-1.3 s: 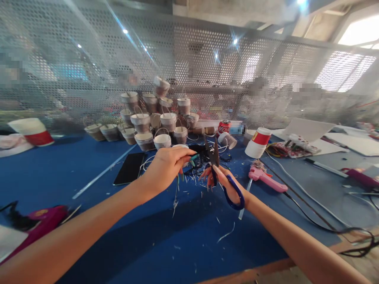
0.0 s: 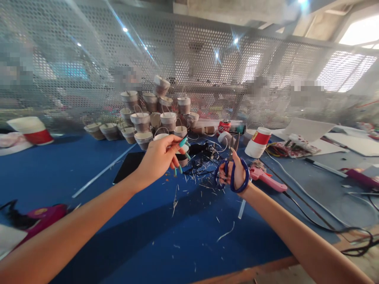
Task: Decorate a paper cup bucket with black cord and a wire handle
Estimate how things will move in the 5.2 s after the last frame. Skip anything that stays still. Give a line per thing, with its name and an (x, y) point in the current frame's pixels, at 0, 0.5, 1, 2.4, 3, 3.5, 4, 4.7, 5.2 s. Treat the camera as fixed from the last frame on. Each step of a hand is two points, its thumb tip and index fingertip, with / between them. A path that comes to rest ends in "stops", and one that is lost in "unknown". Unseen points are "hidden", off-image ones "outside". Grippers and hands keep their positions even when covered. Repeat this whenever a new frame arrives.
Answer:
blue-handled scissors: (233, 163) (216, 178) (217, 176) (235, 164) (244, 159) (231, 165) (238, 160) (228, 165) (218, 167)
piece of black cord: (181, 148) (184, 151) (177, 158) (191, 171) (185, 176) (181, 169) (185, 174) (172, 177) (172, 177)
left hand: (182, 144)/(185, 144) (184, 148)/(186, 148) (189, 153)/(188, 152) (200, 167)/(200, 162) (200, 172)/(199, 164) (194, 160)/(193, 155) (195, 171)/(196, 163) (197, 165)/(197, 162) (198, 164)/(198, 161)
right hand: (235, 148)/(224, 167) (224, 159)/(212, 197) (225, 159)/(215, 196) (211, 177)/(219, 172) (216, 164)/(230, 165) (207, 173)/(221, 172) (215, 164)/(228, 164) (217, 162)/(222, 166) (218, 172)/(223, 174)

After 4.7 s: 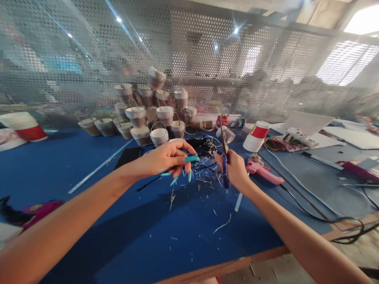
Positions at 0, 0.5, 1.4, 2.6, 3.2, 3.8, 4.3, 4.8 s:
blue-handled scissors: (225, 159) (216, 162) (207, 175) stops
pink hot glue gun: (262, 170) (262, 170) (262, 170) (262, 170) (252, 166) (257, 160) (240, 162) (214, 165)
piece of black cord: (168, 171) (167, 171) (175, 179) (173, 181) (167, 178) (159, 173) (156, 167) (157, 168)
left hand: (193, 159)/(193, 156) (194, 158)/(194, 155) (199, 165)/(198, 169) (199, 164)/(202, 160) (194, 167)/(190, 167) (187, 160)/(185, 160) (184, 152)/(183, 155) (185, 154)/(184, 159)
right hand: (214, 156)/(219, 160) (216, 166)/(221, 169) (206, 163)/(207, 168) (200, 167)/(199, 171) (237, 175)/(243, 162) (250, 165)/(257, 168) unknown

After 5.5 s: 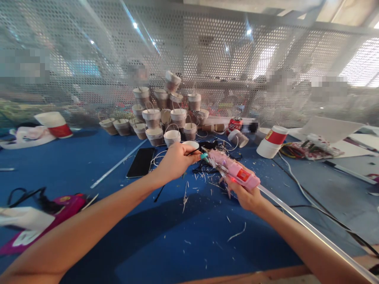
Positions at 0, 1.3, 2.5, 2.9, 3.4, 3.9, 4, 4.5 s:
pink hot glue gun: (234, 170) (272, 175) (283, 182) stops
piece of black cord: (173, 170) (171, 172) (171, 169) (169, 164) (172, 163) (171, 164) (171, 164) (193, 144)
left hand: (200, 158)/(199, 161) (203, 156)/(201, 160) (202, 156)/(198, 157) (189, 140)/(191, 152) (190, 142)/(189, 152) (188, 144)/(188, 152) (188, 145)/(188, 152) (194, 149)/(192, 158)
right hand: (224, 178)/(222, 171) (270, 169)/(277, 163) (200, 148)/(197, 147) (201, 148)/(201, 146) (199, 149)/(198, 154) (203, 147)/(209, 153) (206, 143)/(212, 150) (206, 129)/(212, 137)

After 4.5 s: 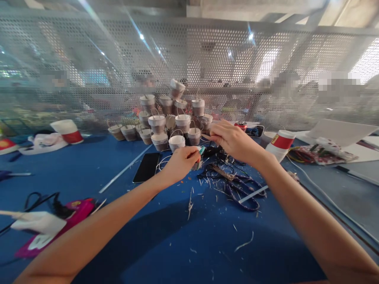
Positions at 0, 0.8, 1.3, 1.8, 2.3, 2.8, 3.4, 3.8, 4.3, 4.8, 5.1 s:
piece of black cord: (198, 150) (197, 147) (184, 151) (194, 151) (203, 150) (188, 150) (197, 152) (203, 153) (191, 153) (187, 153) (193, 152)
left hand: (199, 154)/(197, 164) (198, 146)/(195, 158) (187, 140)/(188, 150) (197, 147)/(198, 156) (204, 152)/(205, 161) (193, 139)/(195, 148) (201, 147)/(201, 157) (205, 152)/(206, 161) (199, 144)/(199, 153) (193, 141)/(194, 150) (198, 147)/(198, 155)
right hand: (210, 136)/(217, 143) (206, 137)/(212, 144) (207, 140)/(210, 149) (212, 135)/(215, 143) (214, 132)/(221, 140) (208, 137)/(213, 145) (212, 134)/(218, 142) (213, 133)/(221, 140) (210, 136)/(215, 143) (206, 139)/(211, 147) (205, 139)/(213, 147)

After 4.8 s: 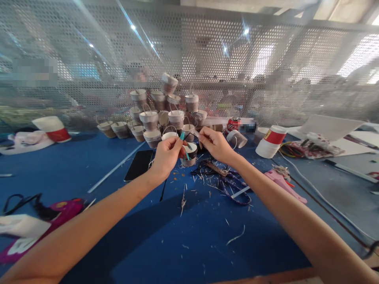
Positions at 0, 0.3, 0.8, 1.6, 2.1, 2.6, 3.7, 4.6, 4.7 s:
piece of black cord: (179, 150) (184, 149) (197, 152) (203, 154) (203, 155) (205, 154) (203, 155) (196, 153) (190, 152)
left hand: (185, 138)/(186, 146) (190, 143)/(190, 152) (197, 154)/(197, 163) (202, 158)/(206, 165) (202, 158)/(205, 165) (204, 159)/(205, 169) (202, 162)/(205, 159) (198, 152)/(197, 163) (196, 148)/(195, 159)
right hand: (198, 136)/(203, 144) (197, 136)/(204, 143) (203, 138)/(211, 144) (204, 141)/(211, 146) (203, 141)/(210, 146) (203, 140)/(215, 146) (204, 136)/(215, 143) (196, 139)/(204, 146) (196, 137)/(204, 145)

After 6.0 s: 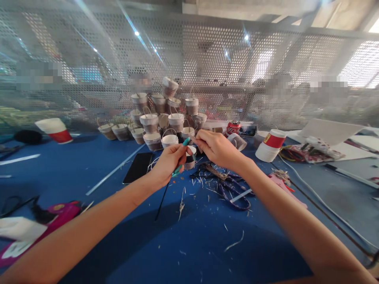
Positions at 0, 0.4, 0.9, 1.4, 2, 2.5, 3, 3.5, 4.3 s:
piece of black cord: (174, 167) (175, 173) (175, 177) (177, 178) (176, 175) (176, 176) (174, 173) (174, 172) (177, 173)
left hand: (190, 142)/(191, 154) (194, 148)/(194, 161) (192, 151)/(194, 162) (196, 154)/(201, 144) (190, 145)/(195, 143) (190, 145)/(196, 142) (187, 140)/(188, 145) (185, 138)/(192, 140) (192, 152)/(199, 137)

